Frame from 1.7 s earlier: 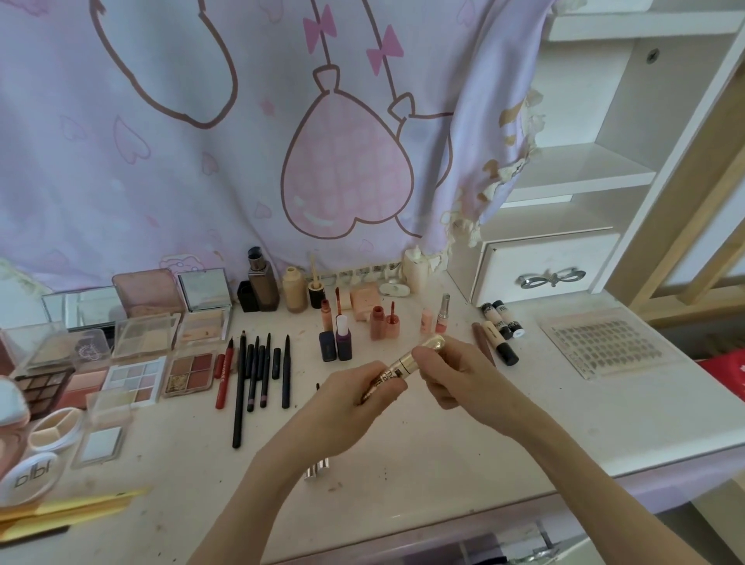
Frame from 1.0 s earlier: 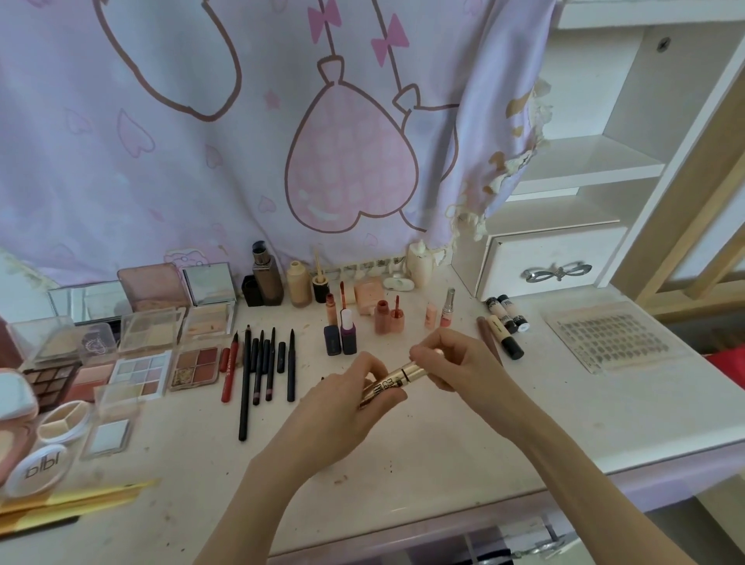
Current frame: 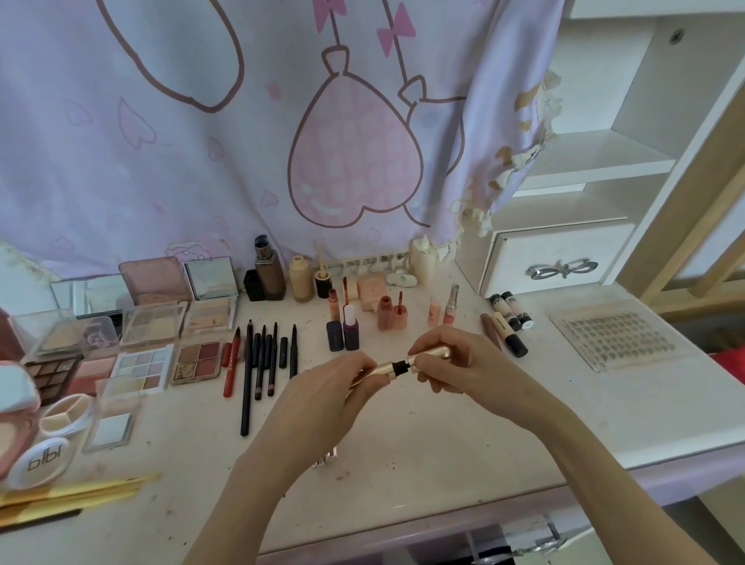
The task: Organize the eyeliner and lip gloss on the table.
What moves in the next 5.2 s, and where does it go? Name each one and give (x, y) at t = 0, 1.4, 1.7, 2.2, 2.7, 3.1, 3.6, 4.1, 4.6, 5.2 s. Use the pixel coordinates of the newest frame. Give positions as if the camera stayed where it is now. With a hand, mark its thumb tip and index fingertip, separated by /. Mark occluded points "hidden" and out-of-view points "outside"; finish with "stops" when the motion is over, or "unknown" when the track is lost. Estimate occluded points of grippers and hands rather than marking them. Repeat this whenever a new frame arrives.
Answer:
gold mascara tube: (371, 376) (344, 371) (349, 371) (320, 371) (362, 396) (386, 413) (382, 423) (378, 424) (382, 429) (400, 444)
gold mascara wand cap: (428, 355) (426, 349) (429, 344) (449, 339) (439, 369) (449, 399) (420, 414) (394, 433) (431, 442) (431, 442)
left hand: (391, 373)/(382, 365) (347, 353)/(354, 350) (349, 355)/(356, 355) (317, 359)/(323, 361) (372, 372)/(366, 382) (389, 389)/(371, 411) (382, 388)/(364, 390) (374, 388)/(363, 382) (376, 374)/(363, 365) (475, 405)/(468, 362)
right hand: (413, 361)/(408, 358) (431, 333)/(423, 342) (437, 319)/(431, 342) (456, 312)/(465, 340) (438, 367)/(427, 361) (441, 384)/(442, 380) (412, 399)/(414, 389) (405, 425)/(390, 413) (410, 416)/(398, 404) (499, 365)/(515, 371)

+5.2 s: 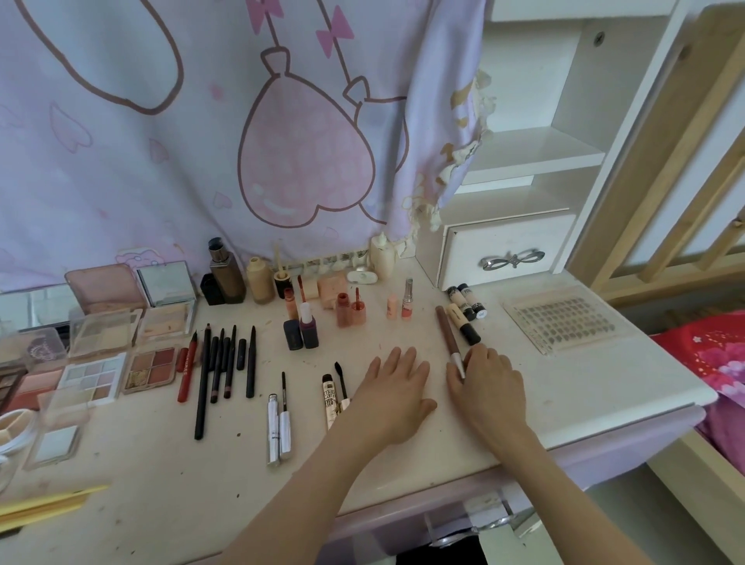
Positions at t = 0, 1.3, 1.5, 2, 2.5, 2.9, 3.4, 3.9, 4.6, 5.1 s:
slim brown cosmetic tube: (447, 331) (411, 336) (404, 339) (395, 342) (390, 351) (380, 352) (369, 349) (385, 377) (410, 398) (413, 404)
pink wand with silver cap: (459, 365) (454, 314) (448, 325) (436, 332) (436, 344) (452, 335) (481, 322) (457, 350) (437, 378) (421, 388)
left hand: (430, 393)/(425, 353) (410, 335)/(417, 341) (407, 342)/(410, 341) (396, 338)/(401, 335) (401, 351)/(401, 330) (376, 343)/(382, 338) (367, 348)/(373, 339) (387, 353)/(385, 354) (415, 377)/(403, 392) (408, 386)/(404, 393)
right hand: (453, 353)/(469, 358) (447, 305)/(441, 319) (442, 299)/(441, 320) (440, 319)/(445, 319) (428, 344)/(436, 338) (450, 343)/(446, 336) (489, 311)/(486, 325) (458, 364)/(452, 354) (441, 374)/(439, 375) (422, 385)/(425, 386)

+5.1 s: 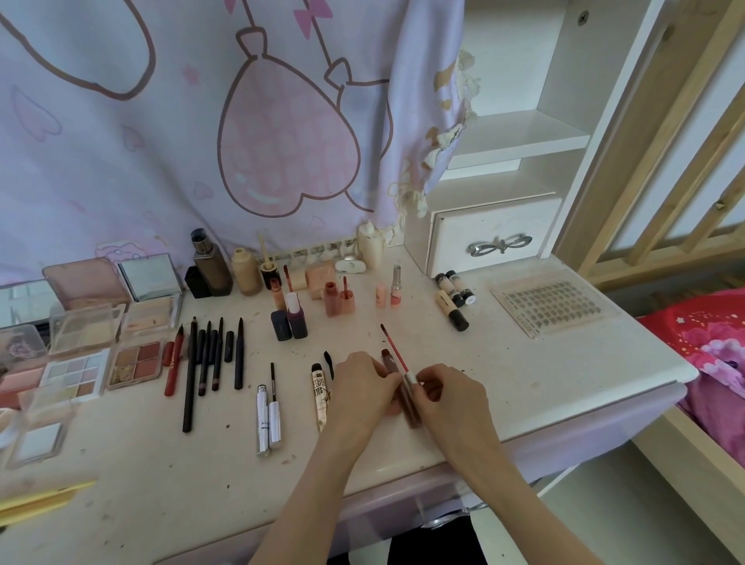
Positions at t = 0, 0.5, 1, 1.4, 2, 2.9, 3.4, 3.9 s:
beige lip gloss tube: (446, 303) (446, 303) (446, 303) (446, 303) (446, 303) (392, 311) (376, 321) (359, 332)
black lip gloss applicator cap: (459, 320) (459, 320) (459, 320) (459, 320) (460, 320) (423, 298) (403, 316) (388, 321)
left hand: (396, 372)/(393, 380) (398, 375)/(400, 387) (398, 378)/(403, 387) (397, 371)/(398, 385) (404, 342)/(402, 308) (407, 317)/(399, 295) (381, 318)/(382, 311) (380, 344)/(365, 319)
right hand: (410, 371)/(413, 372) (412, 380)/(415, 386) (416, 383)/(412, 375) (416, 380)/(413, 377) (454, 316)/(469, 315) (421, 281)/(416, 306) (401, 299)/(398, 320) (381, 310)/(394, 325)

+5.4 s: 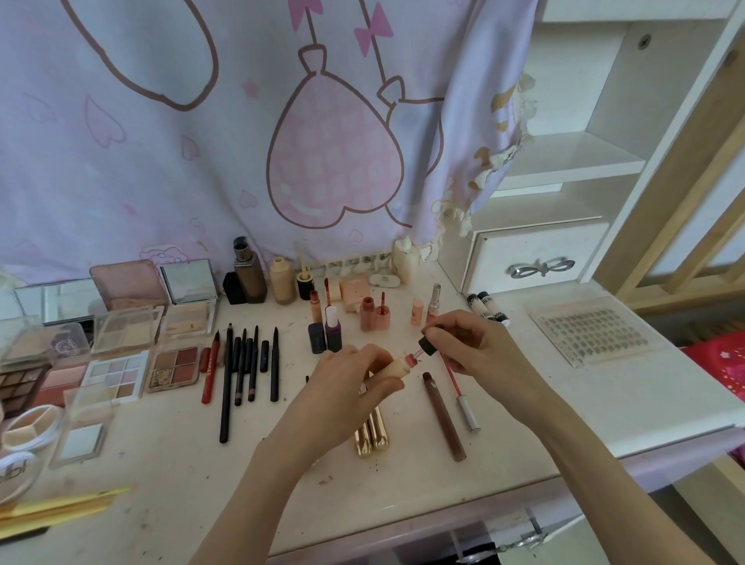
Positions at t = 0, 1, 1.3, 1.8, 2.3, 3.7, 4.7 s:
beige lip gloss tube: (392, 370) (373, 333) (370, 336) (374, 332) (377, 333) stops
black lip gloss applicator cap: (428, 345) (428, 328) (404, 330) (393, 334) stops
pale lip gloss bottle with black base: (477, 305) (477, 305) (477, 305) (477, 305) (477, 305) (491, 318) (466, 311)
black applicator cap with white label: (489, 318) (489, 318) (489, 318) (489, 318) (489, 318) (510, 333) (490, 310)
left hand: (406, 376)/(401, 355) (378, 327)/(375, 317) (374, 326)/(370, 323) (377, 317)/(375, 326) (388, 323)/(382, 312) (446, 357)/(445, 313) (480, 308)/(460, 324)
right hand: (424, 330)/(419, 339) (425, 326)/(418, 324) (401, 329)/(405, 325) (391, 329)/(393, 324) (426, 326)/(426, 327) (508, 329)/(508, 338) (493, 286)/(483, 316)

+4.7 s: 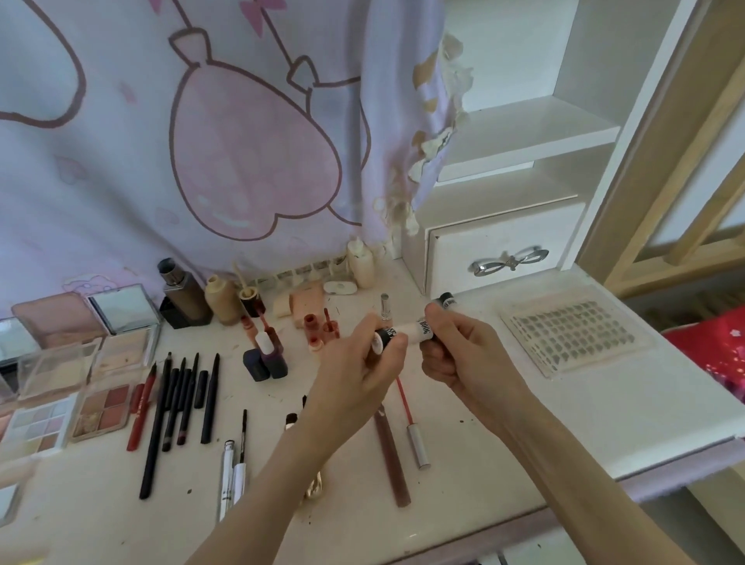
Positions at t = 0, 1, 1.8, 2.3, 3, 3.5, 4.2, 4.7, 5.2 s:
pale lip gloss bottle with black base: (396, 337) (380, 327) (329, 462) (326, 458) (344, 433) (366, 424) (359, 368) (371, 347) (375, 343)
black applicator cap with white label: (428, 330) (406, 321) (353, 488) (360, 460) (387, 448) (410, 433) (431, 361) (403, 350) (397, 348)
left hand: (407, 336)/(386, 354) (363, 298)/(360, 346) (317, 425)/(336, 417) (370, 455)/(328, 410) (372, 428)/(365, 395) (388, 420)/(383, 393) (364, 363)/(369, 364) (372, 343)/(373, 347) (373, 341)/(377, 340)
right hand: (428, 304)/(418, 339) (396, 309)/(416, 341) (338, 387)/(392, 442) (356, 425)/(354, 418) (385, 416)/(372, 399) (404, 407)/(387, 394) (422, 357)/(428, 346) (401, 349)/(399, 340) (400, 347)/(396, 337)

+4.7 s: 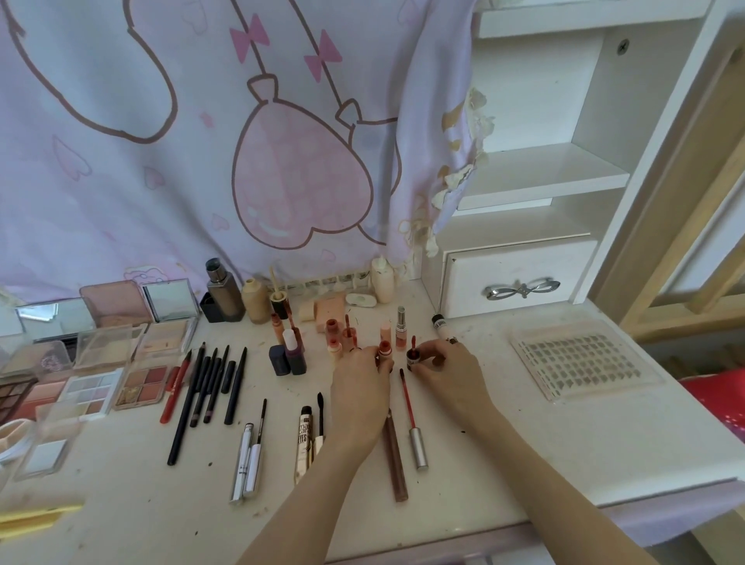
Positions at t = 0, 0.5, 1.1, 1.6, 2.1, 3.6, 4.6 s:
pale lip gloss bottle with black base: (442, 326) (442, 326) (449, 334) (411, 373) (394, 395) (391, 415) (394, 429)
black applicator cap with white label: hidden hidden (471, 345) (448, 365) (431, 400) (423, 438) (433, 413)
left hand: (385, 351)/(386, 355) (387, 349)/(390, 349) (378, 354)/(380, 325) (410, 379)/(408, 359) (374, 376)/(363, 424) (387, 408)/(386, 388) (412, 435)/(413, 422)
right hand: (412, 360)/(411, 352) (411, 358)/(409, 349) (464, 339)/(471, 344) (435, 346)/(435, 369) (410, 356)/(436, 413) (407, 428)/(404, 433) (438, 389)/(437, 413)

